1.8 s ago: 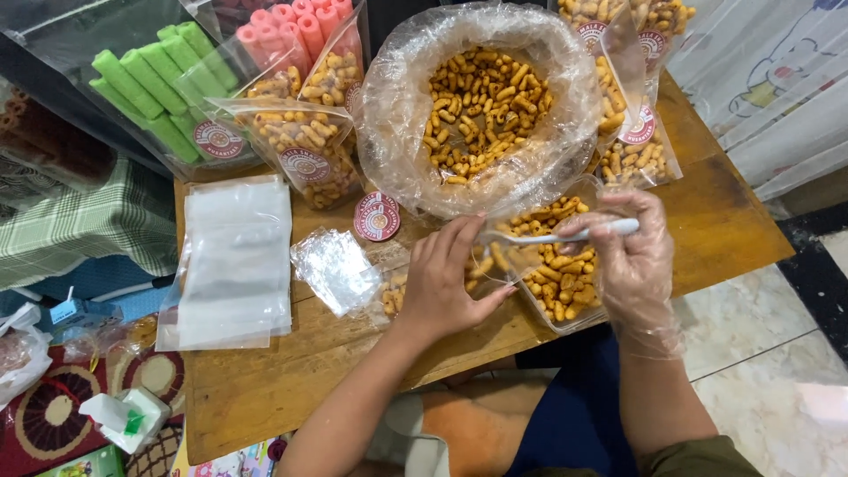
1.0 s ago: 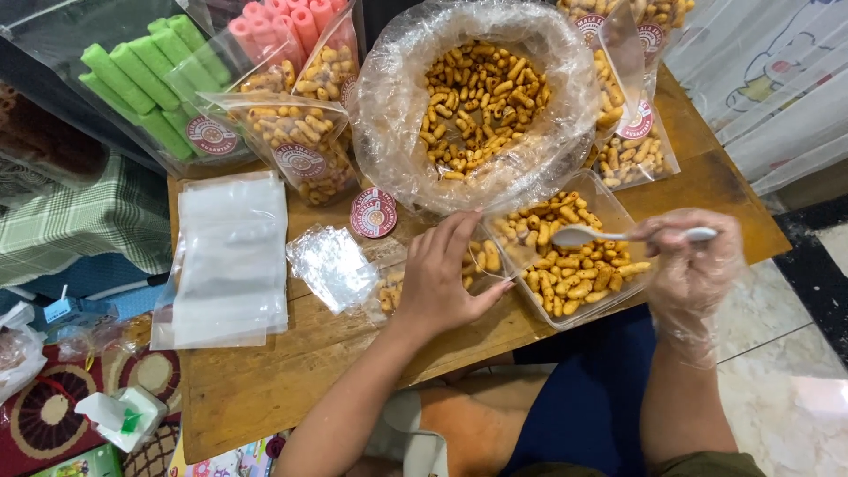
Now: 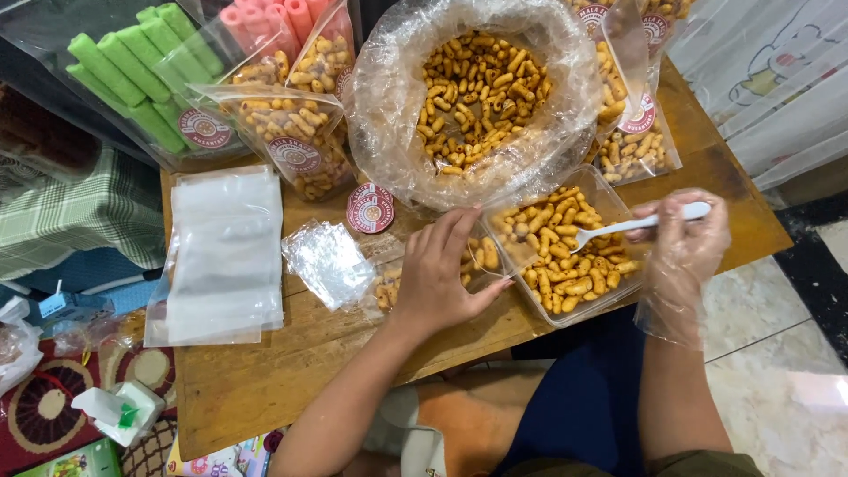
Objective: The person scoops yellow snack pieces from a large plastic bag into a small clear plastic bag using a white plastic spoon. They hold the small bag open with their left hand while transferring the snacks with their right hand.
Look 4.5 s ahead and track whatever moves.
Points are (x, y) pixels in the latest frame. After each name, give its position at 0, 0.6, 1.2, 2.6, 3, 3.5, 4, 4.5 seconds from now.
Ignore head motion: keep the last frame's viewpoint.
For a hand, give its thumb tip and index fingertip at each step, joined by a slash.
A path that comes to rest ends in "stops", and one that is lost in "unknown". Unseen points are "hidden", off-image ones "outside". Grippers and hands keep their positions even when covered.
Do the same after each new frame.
white plastic spoon: (636, 224) (635, 223) (569, 227) (625, 210) (636, 211) (609, 214) (675, 224) (615, 239)
small clear zip bag of snacks: (466, 264) (466, 264) (464, 265) (465, 265) (465, 265) (464, 265) (464, 260) (452, 250)
left hand: (510, 287)/(480, 209) (510, 287)/(481, 209) (510, 286)/(481, 210) (510, 286)/(480, 209) (509, 285)/(480, 207) (508, 287)/(480, 208) (505, 284)/(475, 207) (485, 284)/(444, 199)
right hand: (671, 193)/(678, 199) (697, 187)/(700, 190) (617, 213)/(636, 198) (669, 179)/(678, 184) (705, 180)/(711, 189) (688, 180)/(693, 179) (756, 227)/(766, 224) (637, 262)/(634, 258)

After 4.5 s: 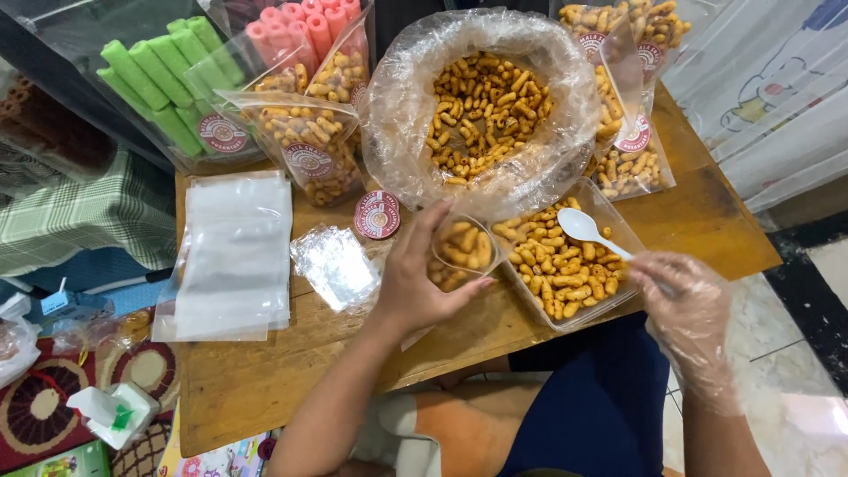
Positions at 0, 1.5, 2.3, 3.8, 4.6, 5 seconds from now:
white plastic spoon: (612, 246) (615, 296) stops
small clear zip bag of snacks: (458, 252) (392, 201) (393, 189) (368, 172) (383, 195) (392, 208)
left hand: (489, 286)/(452, 203) (428, 230)/(350, 190) (430, 240)/(337, 183) (347, 208)/(310, 166) (385, 227)/(319, 160) (406, 260)/(373, 186)
right hand: (633, 270)/(630, 267) (454, 232)/(443, 227) (448, 172)/(429, 162) (420, 161)/(411, 163) (418, 158)/(411, 182) (423, 179)/(401, 198)

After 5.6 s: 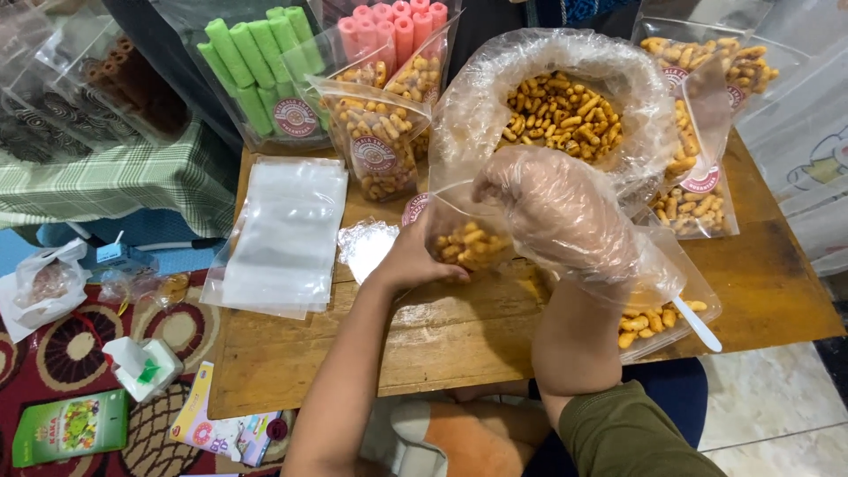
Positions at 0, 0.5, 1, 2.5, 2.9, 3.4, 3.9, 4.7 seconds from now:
white plastic spoon: (689, 315) (689, 315) (689, 315) (689, 315) (656, 263) (696, 271) (637, 295) (649, 291)
small clear zip bag of snacks: (469, 225) (477, 235) (477, 240) (482, 233) (485, 231) stops
left hand: (470, 284)/(445, 201) (472, 284)/(460, 225) (482, 289)/(473, 233) (482, 277)/(461, 215) (481, 279)/(457, 213) (483, 277)/(458, 208) (488, 280)/(468, 204) (487, 279)/(466, 205)
right hand: (470, 195)/(476, 180) (512, 203)/(490, 210) (502, 243)/(488, 237) (540, 237)/(482, 203) (662, 271)/(675, 254) (727, 297)/(704, 271) (642, 303)/(665, 315) (680, 307)/(669, 291)

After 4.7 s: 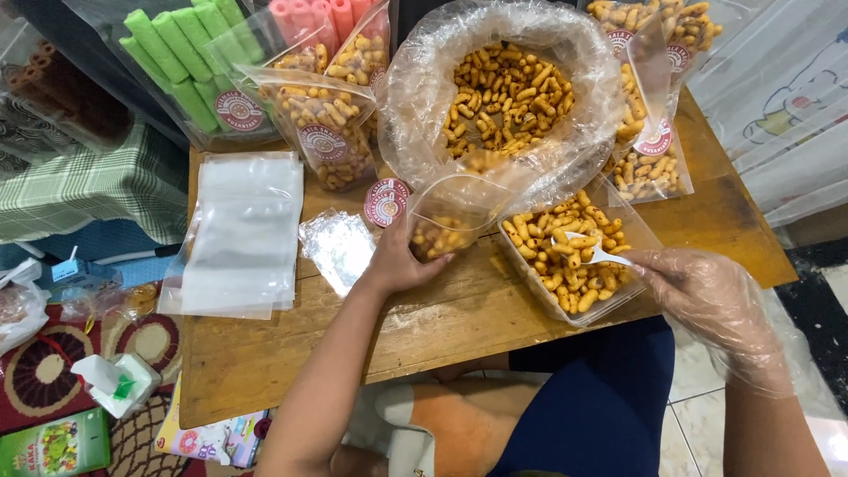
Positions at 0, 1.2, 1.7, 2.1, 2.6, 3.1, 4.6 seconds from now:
white plastic spoon: (610, 257) (539, 133) (535, 132) (568, 128) (669, 271) (580, 260) (566, 136)
right hand: (638, 270)/(628, 255) (579, 142)/(566, 124) (572, 138)/(559, 125) (602, 139)/(600, 132) (701, 267)/(709, 293) (583, 264)/(583, 255) (592, 150)/(583, 124)

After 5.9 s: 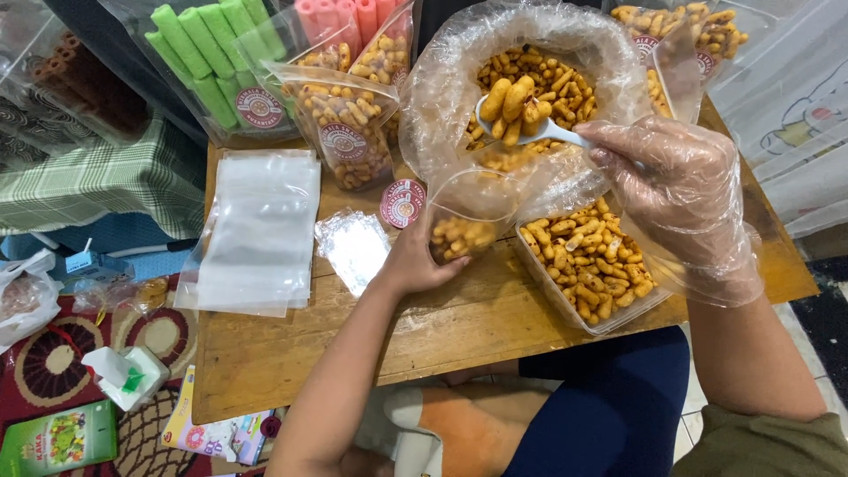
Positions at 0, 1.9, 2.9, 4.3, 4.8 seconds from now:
white plastic spoon: (563, 135) (676, 253) (623, 254) (556, 136) (570, 133)
left hand: (470, 269)/(435, 187) (469, 268)/(442, 201) (467, 266)/(440, 194) (468, 267)/(445, 201) (466, 266)/(445, 203)
right hand: (593, 144)/(589, 130) (736, 298)/(722, 290) (648, 268)/(639, 252) (606, 147)/(582, 129) (603, 147)/(603, 139)

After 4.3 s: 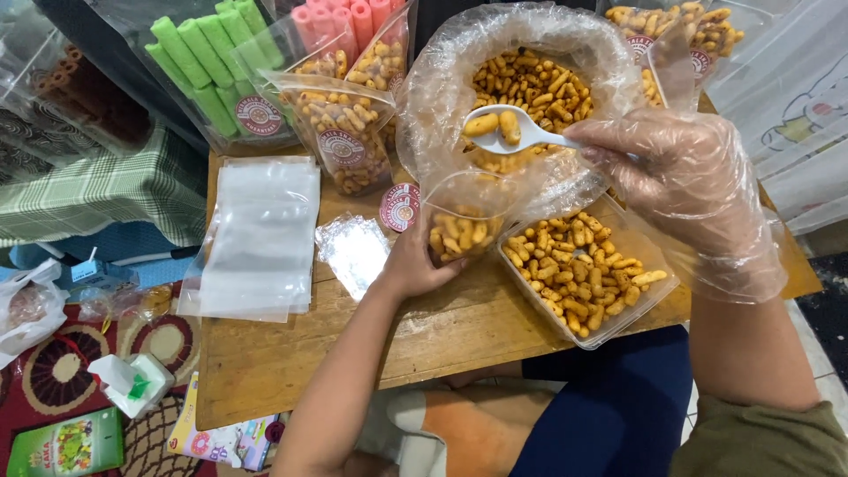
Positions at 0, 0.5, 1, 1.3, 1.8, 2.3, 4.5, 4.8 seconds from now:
white plastic spoon: (551, 138) (564, 134) (648, 269) (589, 268) (597, 262) (629, 255) (598, 248) (590, 249)
right hand: (600, 147)/(576, 131) (597, 149)/(596, 141) (681, 271)/(669, 282) (599, 268)/(592, 265) (612, 267)/(605, 259) (669, 269)/(655, 250) (614, 253)/(620, 267) (614, 266)/(591, 244)

